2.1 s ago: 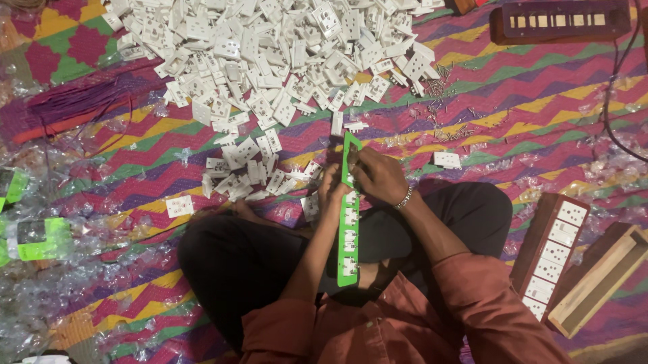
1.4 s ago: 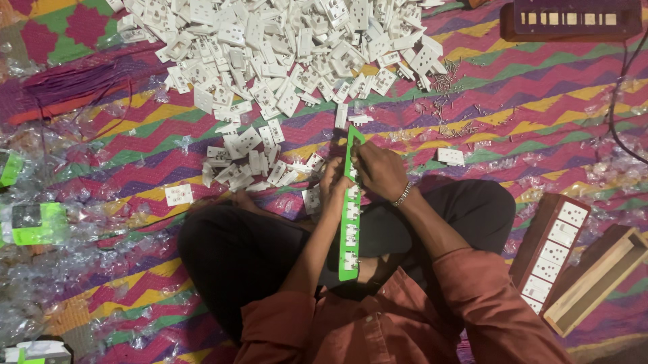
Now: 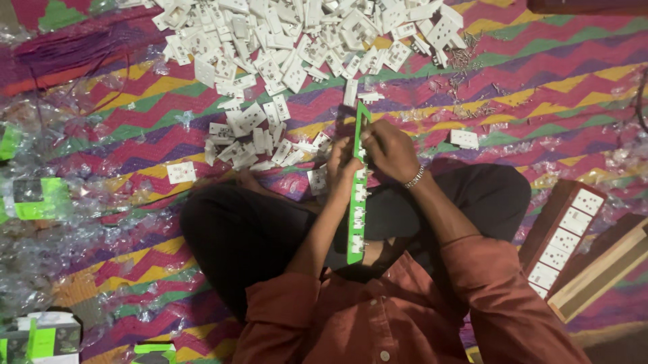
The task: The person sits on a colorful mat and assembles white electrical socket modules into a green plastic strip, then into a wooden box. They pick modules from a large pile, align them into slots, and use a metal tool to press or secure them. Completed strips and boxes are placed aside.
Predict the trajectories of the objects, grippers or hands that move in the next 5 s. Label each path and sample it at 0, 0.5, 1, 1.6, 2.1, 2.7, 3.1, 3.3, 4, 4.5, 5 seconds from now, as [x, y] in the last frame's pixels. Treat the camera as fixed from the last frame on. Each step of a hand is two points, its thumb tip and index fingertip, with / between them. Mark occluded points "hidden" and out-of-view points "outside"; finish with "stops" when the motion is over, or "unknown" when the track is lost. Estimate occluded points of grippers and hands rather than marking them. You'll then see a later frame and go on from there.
green plastic socket strip: [358, 183] [348, 174] [275, 162] [343, 170] [359, 185] [338, 158] [331, 156] [324, 160] [318, 167] [321, 169] [315, 155]
white socket module: [397, 56] [397, 56] [397, 56] [439, 79] [483, 104] [443, 114] [403, 129] [380, 137] [368, 137] [373, 138] [362, 120]
left hand: [359, 160]/[353, 139] [337, 162]/[352, 136] [274, 141]/[249, 109] [347, 125]/[343, 115] [378, 164]/[348, 130] [361, 168]/[363, 123] [359, 171]/[363, 122] [354, 174]/[355, 126] [356, 173]/[361, 127] [370, 169]/[367, 130] [357, 151]/[348, 109]
right hand: [368, 136]/[370, 130] [401, 110]/[401, 111] [368, 111]/[376, 99] [398, 34]/[402, 22] [481, 102]/[483, 92] [443, 124]/[442, 111] [411, 133]/[409, 124] [390, 139]/[395, 140] [375, 143]/[387, 141] [376, 145]/[384, 132] [437, 89]/[449, 89]

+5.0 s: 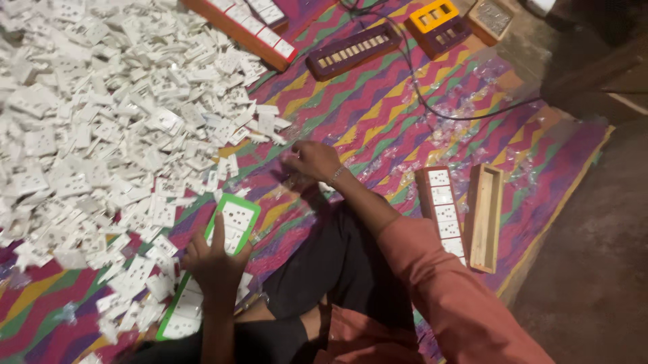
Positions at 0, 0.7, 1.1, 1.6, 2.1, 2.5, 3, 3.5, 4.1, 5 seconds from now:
green plastic socket strip: [209, 269] [221, 264] [220, 256] [220, 255] [218, 262] [219, 265] [216, 272] [216, 270] [217, 268] [220, 262]
white socket module: [237, 215] [253, 219] [251, 212] [252, 207] [254, 213] [255, 216] [253, 221] stops
left hand: [247, 242]/[217, 216] [257, 247]/[240, 220] [255, 237]/[238, 213] [257, 234]/[240, 209] [257, 238]/[241, 211] [258, 241]/[242, 216] [260, 246]/[240, 219] [257, 244]/[240, 217] [259, 249]/[240, 220] [258, 249]/[241, 222]
right hand: [284, 160]/[296, 153] [305, 180]/[300, 166] [323, 136]/[331, 134] [304, 139]/[304, 137] [310, 144]/[312, 136] [323, 131]/[323, 135] [314, 162]/[322, 156] [311, 151]/[314, 151] [289, 153]/[289, 152] [258, 199]/[257, 201]

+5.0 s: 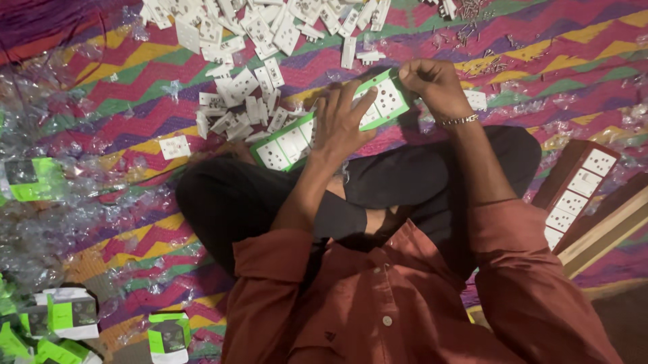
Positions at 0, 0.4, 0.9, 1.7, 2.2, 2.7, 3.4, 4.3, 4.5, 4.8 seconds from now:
green plastic socket strip: [330, 122] [327, 122] [325, 123] [323, 125] [319, 135] [321, 131] [327, 134] [331, 128] [339, 100] [329, 123]
white socket module: [387, 98] [384, 98] [381, 99] [377, 102] [378, 114] [378, 110] [393, 110] [390, 91] [360, 75] [310, 47]
left hand: [370, 130]/[374, 92] [370, 130]/[374, 90] [368, 130]/[373, 89] [368, 134]/[379, 81] [372, 129]/[382, 93] [373, 126]/[382, 90] [377, 139]/[390, 92] [378, 123]/[381, 76] [359, 102]/[341, 48] [314, 83]/[334, 60]
right hand: [402, 76]/[400, 77] [395, 81]/[393, 81] [387, 81]/[388, 81] [384, 90]/[384, 83] [382, 91]/[381, 87] [384, 92]/[386, 88] [384, 93]/[399, 99] [417, 62]/[411, 63] [418, 72]/[417, 54] [425, 57]/[423, 67]

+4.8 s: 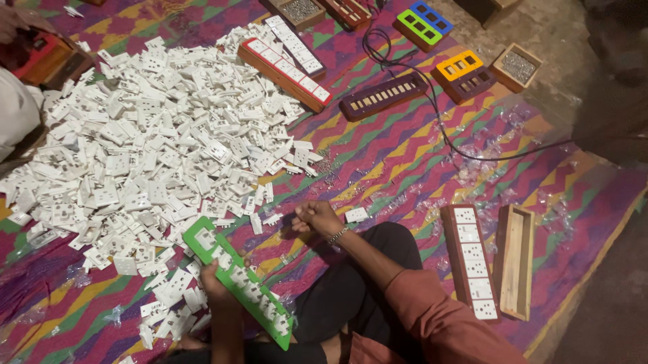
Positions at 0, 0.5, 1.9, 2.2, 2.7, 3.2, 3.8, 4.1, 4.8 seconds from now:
green plastic socket strip: [239, 283] [282, 298] [298, 302] stops
white socket module: [206, 239] [253, 244] [273, 246] stops
left hand: [214, 261]/[229, 239] [245, 264]/[272, 245] [265, 267]/[289, 255] stops
right hand: [298, 208]/[300, 214] [290, 219]/[285, 220] [283, 240]/[284, 239] [284, 242]/[283, 239] [282, 245]/[278, 239] [280, 242]/[278, 236] [279, 240]/[283, 241] [281, 240]/[281, 233] [278, 239]/[284, 238]

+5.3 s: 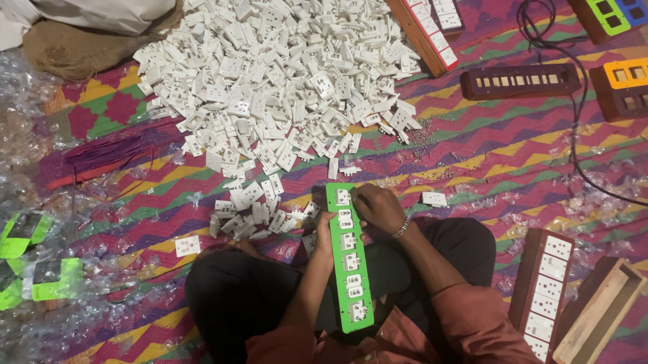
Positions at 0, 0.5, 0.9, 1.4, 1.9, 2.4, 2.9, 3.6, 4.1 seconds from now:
green plastic socket strip: [349, 257] [349, 256] [349, 257] [348, 257] [349, 256] [347, 256] [347, 255] [327, 245] [333, 228]
white socket module: [343, 197] [343, 197] [343, 197] [343, 196] [344, 197] [342, 196] [343, 197] [314, 190] [312, 184]
left hand: [332, 212]/[354, 211] [333, 210]/[354, 214] [330, 211]/[355, 216] [331, 211]/[354, 213] [333, 211]/[352, 215] [331, 210]/[352, 212] [332, 212]/[352, 213] [323, 207]/[319, 202] [342, 208]/[305, 185]
right hand: [355, 200]/[355, 195] [355, 198]/[356, 193] [353, 197]/[356, 197] [353, 198]/[354, 193] [354, 198]/[354, 192] [353, 193]/[358, 200] [354, 197]/[355, 192] [397, 167]/[404, 164] [403, 149]/[406, 150]

